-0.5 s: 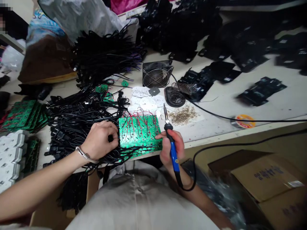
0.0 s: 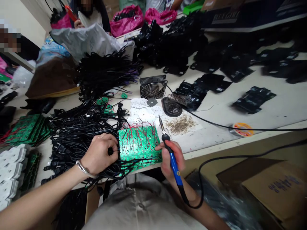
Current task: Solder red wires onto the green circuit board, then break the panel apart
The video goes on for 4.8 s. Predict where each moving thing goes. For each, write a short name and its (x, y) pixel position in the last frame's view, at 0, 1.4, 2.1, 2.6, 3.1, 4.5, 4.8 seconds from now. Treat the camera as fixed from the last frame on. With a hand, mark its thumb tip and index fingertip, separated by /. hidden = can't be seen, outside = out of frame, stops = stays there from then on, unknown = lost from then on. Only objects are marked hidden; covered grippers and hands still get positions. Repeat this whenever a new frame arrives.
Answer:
blue soldering iron: (173, 161) (191, 163) (194, 167) (196, 170) (185, 160) (102, 128) (116, 147)
black cable: hidden (94, 66) (101, 65) (66, 67) (55, 84) outside (85, 134)
left hand: (115, 150)/(115, 153) (93, 60)/(90, 64) outside (27, 11)/(16, 12) (31, 44)/(26, 42) outside (87, 138)/(91, 139)
right hand: (163, 149)/(166, 141) (178, 152)/(182, 145) (181, 152)/(184, 145) (184, 157)/(187, 149) (170, 146)/(168, 140) (93, 128)/(93, 116) (99, 136)/(96, 131)

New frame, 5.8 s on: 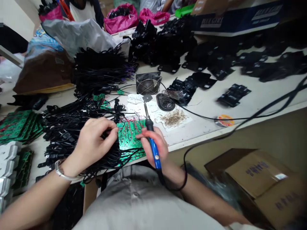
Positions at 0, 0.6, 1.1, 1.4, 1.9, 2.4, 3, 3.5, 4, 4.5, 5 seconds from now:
blue soldering iron: (153, 144) (158, 156) (175, 161) (174, 169) (170, 167) (169, 167) (173, 168) (171, 167) (167, 166) (166, 165) (172, 166)
black cable: (108, 133) (117, 137) (120, 141) stops
left hand: (117, 130)/(116, 133) (123, 137)/(122, 140) (126, 139)/(125, 144) stops
right hand: (141, 139)/(139, 136) (148, 152)/(145, 147) (161, 156)/(160, 143) (158, 158)/(154, 154) (155, 155)/(151, 154) (153, 155)/(149, 154) (156, 155)/(152, 153) (155, 154)/(151, 152) (152, 153)/(147, 152) (151, 153)/(147, 152) (155, 155)/(152, 152)

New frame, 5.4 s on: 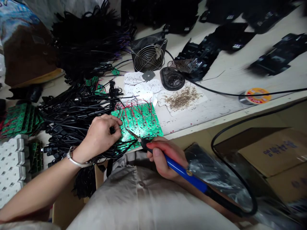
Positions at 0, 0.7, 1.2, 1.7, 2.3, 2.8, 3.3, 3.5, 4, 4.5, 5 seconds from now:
blue soldering iron: (172, 164) (173, 164) (164, 160) (169, 162) (171, 161) (174, 162) (178, 162) (184, 162) (207, 166) (184, 146) (153, 141)
black cable: (123, 98) (123, 98) (123, 98) (123, 98) (123, 98) (123, 98) (123, 98) (123, 98) (129, 95) (121, 122) (120, 129)
left hand: (119, 130)/(118, 135) (119, 130)/(119, 135) (119, 129)/(119, 135) (119, 130)/(118, 135) (119, 129)/(118, 135) (119, 129)/(118, 135) (118, 131)/(118, 135) (115, 129)/(118, 132) (131, 96)/(130, 97) (130, 118)/(131, 120) (128, 129)/(131, 130)
right hand: (154, 148)/(147, 147) (155, 148)/(150, 146) (147, 145)/(142, 144) (152, 146)/(145, 145) (153, 146)/(147, 145) (155, 146)/(149, 144) (160, 146)/(154, 142) (166, 146)/(161, 141) (188, 146)/(184, 140) (165, 131)/(161, 126) (137, 128)/(136, 128)

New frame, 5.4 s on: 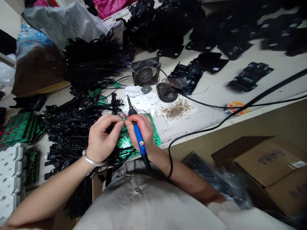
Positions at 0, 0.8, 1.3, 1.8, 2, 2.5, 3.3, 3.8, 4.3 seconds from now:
blue soldering iron: (139, 135) (169, 157) (160, 148) (156, 148) (155, 148) (166, 150) (163, 151) (162, 150) (158, 153)
black cable: (118, 123) (116, 129) stops
left hand: (123, 123)/(123, 124) (122, 127)/(121, 130) (121, 125)/(120, 127) (121, 124)/(120, 126) (121, 124)/(120, 126) (121, 124)/(121, 127) (121, 124)/(120, 126) (121, 123)/(121, 125) (121, 128)/(120, 130)
right hand: (128, 120)/(127, 122) (153, 143)/(150, 141) (144, 135)/(140, 137) (140, 134)/(136, 136) (140, 135)/(137, 137) (148, 136)/(145, 136) (147, 137)/(144, 138) (146, 138)/(143, 138) (142, 139)/(138, 140)

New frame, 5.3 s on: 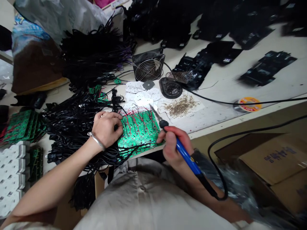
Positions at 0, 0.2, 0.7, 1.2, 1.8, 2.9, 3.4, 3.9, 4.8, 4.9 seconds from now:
blue soldering iron: (181, 149) (185, 142) (178, 142) (177, 143) (178, 141) (176, 142) (175, 141) (175, 142) (194, 174) (189, 170)
black cable: hidden hidden hidden hidden (111, 75) (62, 47) hidden hidden (117, 127) (119, 126)
left hand: (121, 127)/(121, 130) (121, 127)/(121, 130) (120, 127)/(121, 129) (121, 126)/(121, 129) (106, 81)/(106, 82) outside unknown
right hand: (167, 133)/(165, 129) (176, 130)/(178, 125) (169, 133)/(170, 128) (168, 132)/(169, 128) (169, 133)/(168, 128) (167, 132)/(167, 129) (167, 131)/(167, 127) (167, 132)/(167, 128) (176, 154)/(171, 149) (171, 152)/(165, 148)

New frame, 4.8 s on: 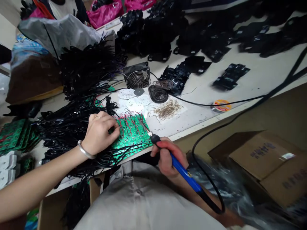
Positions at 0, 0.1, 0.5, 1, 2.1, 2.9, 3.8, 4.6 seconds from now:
blue soldering iron: (177, 164) (173, 161) (164, 154) (156, 150) (160, 150) (161, 151) (161, 151) (158, 150)
black cable: (111, 130) (113, 129) (116, 127) stops
right hand: (162, 149)/(158, 145) (158, 148)/(153, 145) (148, 140)/(144, 140) (142, 137)/(139, 137) (145, 136)/(142, 135) (146, 137)/(143, 137) (146, 137)/(143, 136) (143, 137)/(140, 137)

